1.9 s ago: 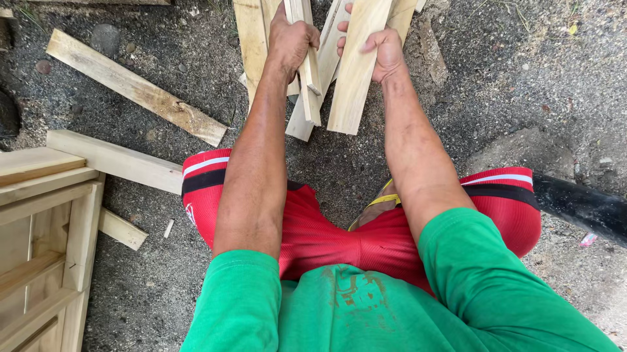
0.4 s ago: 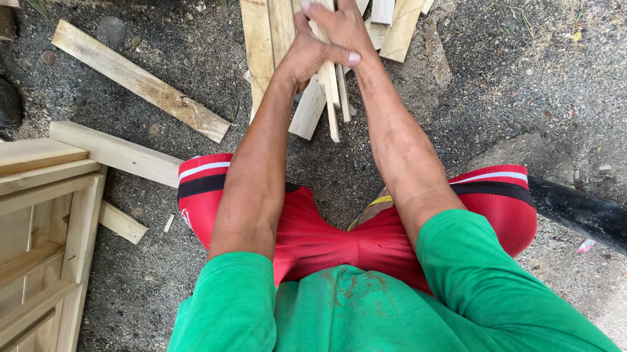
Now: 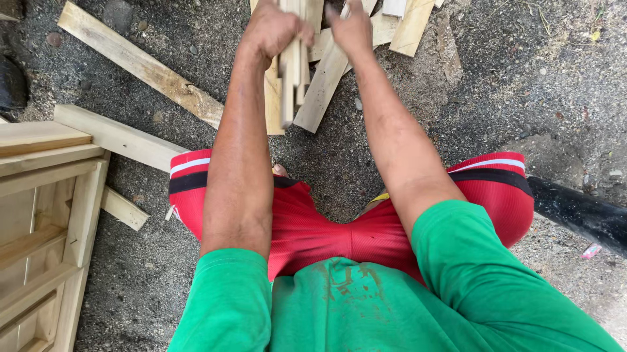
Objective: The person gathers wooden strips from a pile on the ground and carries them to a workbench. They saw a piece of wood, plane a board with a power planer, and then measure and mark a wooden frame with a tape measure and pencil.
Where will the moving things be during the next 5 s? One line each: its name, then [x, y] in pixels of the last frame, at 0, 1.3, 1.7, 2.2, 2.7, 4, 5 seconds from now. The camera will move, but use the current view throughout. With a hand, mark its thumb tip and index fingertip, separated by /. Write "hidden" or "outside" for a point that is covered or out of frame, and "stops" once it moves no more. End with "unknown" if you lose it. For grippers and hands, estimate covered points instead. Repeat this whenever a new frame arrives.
bundle of wooden strips: [293, 44] [272, 38] [261, 17] [252, 28] [273, 24] [333, 26] [347, 79]
left hand: [313, 41]/[289, 1] [289, 59]/outside [276, 52]/[247, 1] [263, 61]/[237, 12] [287, 60]/[260, 17] [379, 56]/[327, 16] [347, 346]/[335, 242]
right hand: [321, 14]/[352, 0] [308, 38]/[320, 23] outside [300, 16]/outside [310, 36]/[325, 8] [307, 2]/[313, 11] [319, 133]/[311, 149]

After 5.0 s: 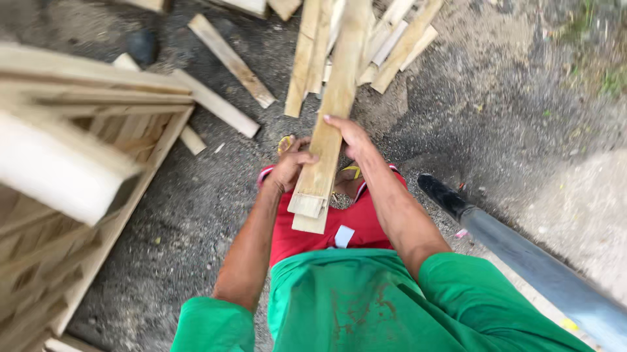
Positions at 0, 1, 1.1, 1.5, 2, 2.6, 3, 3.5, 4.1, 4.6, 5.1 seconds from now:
bundle of wooden strips: [335, 103] outside outside outside outside outside outside outside outside outside outside
left hand: [319, 160]/[321, 147] outside outside outside outside outside outside outside outside outside outside
right hand: [325, 115]/[321, 120] outside outside outside outside outside outside outside outside outside outside

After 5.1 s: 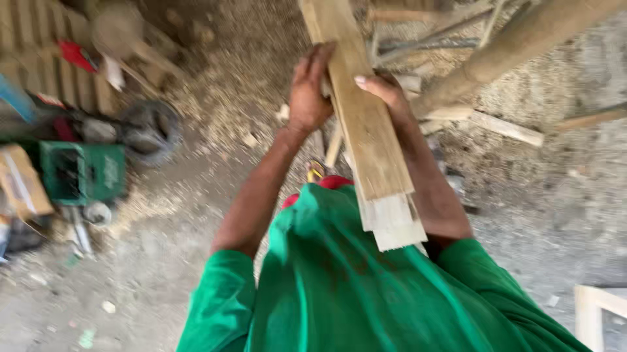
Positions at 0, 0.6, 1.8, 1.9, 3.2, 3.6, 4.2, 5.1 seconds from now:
bundle of wooden strips: [359, 110] outside outside outside outside stops
wooden stool frame: hidden hidden outside outside outside outside outside [241, 36]
left hand: [344, 90]/[333, 42] outside outside outside outside outside outside [261, 11]/[271, 19]
right hand: [366, 83]/[350, 83] outside outside outside outside outside outside [202, 1]/[202, 16]

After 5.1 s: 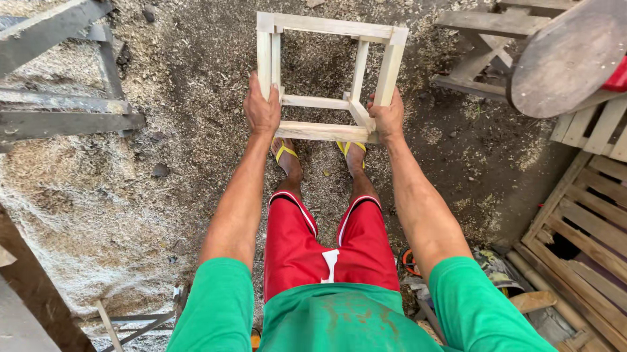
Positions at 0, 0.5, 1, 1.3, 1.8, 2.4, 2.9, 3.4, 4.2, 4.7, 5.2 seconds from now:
wooden stool frame: [326, 78] [329, 84] [310, 108] [230, 180] outside outside outside outside outside stops
left hand: [273, 86]/[255, 69] [278, 91]/[262, 73] [258, 146]/[256, 146] [224, 237]/[226, 237] outside outside outside outside outside outside outside
right hand: [373, 112]/[380, 90] [372, 111]/[380, 92] [378, 106]/[383, 98] [282, 122]/[299, 117] outside outside outside [20, 279]/[11, 269] outside outside outside

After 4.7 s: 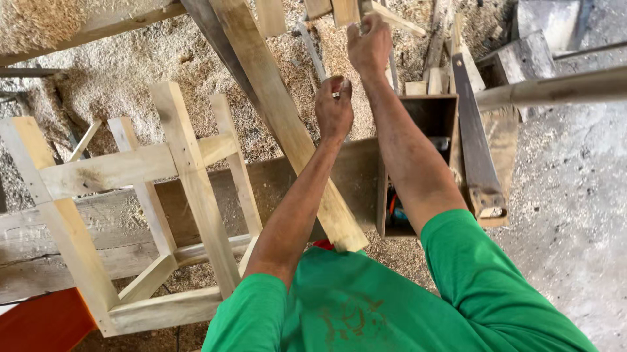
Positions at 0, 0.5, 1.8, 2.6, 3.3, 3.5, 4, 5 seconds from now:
short wooden board: [345, 12] [345, 12] [360, 201] [341, 207] [335, 218] [344, 231] [353, 247] [382, 231]
left hand: [348, 81]/[340, 77] [335, 75]/[333, 75] [365, 253]/[344, 207] [355, 289]/[331, 265] [341, 253]/[332, 211] [343, 256]/[340, 221] [339, 259]/[335, 220] [408, 245]/[434, 239]
right hand: [354, 29]/[367, 23] outside [380, 269]/[345, 257] [353, 282]/[334, 246] [342, 301]/[365, 267] [392, 298]/[389, 268] [391, 332]/[391, 298] [497, 251]/[466, 240]

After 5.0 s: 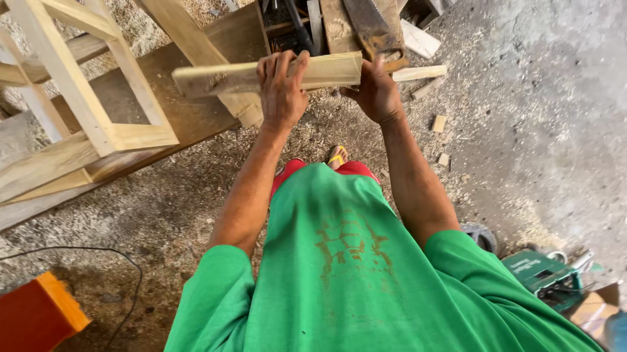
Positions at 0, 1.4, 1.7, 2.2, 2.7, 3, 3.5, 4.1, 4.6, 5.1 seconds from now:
short wooden board: [269, 75] [297, 45] [347, 26] [377, 28] [350, 22] [349, 22] [348, 30] [351, 27] stops
hand saw with wooden handle: [372, 27] [361, 19] [375, 16] [462, 1] [428, 23] [427, 11] outside outside outside [446, 6]
left hand: [299, 86]/[305, 52] [325, 58]/[323, 20] [369, 31]/[379, 2] [385, 32]/[384, 22] [369, 36]/outside [388, 54]/[388, 31] [371, 39]/[370, 10] [402, 1]/[375, 11] [408, 1]/[380, 8] [408, 3]/[380, 12]
right hand: [376, 59]/[351, 64] [365, 78]/[376, 61] [393, 55]/[394, 58] [467, 26]/[463, 35] [434, 48]/[436, 59] [432, 41]/[432, 49] [443, 15]/[447, 24] [446, 23]/[449, 35] [448, 25]/[455, 15] [469, 40]/[470, 27]

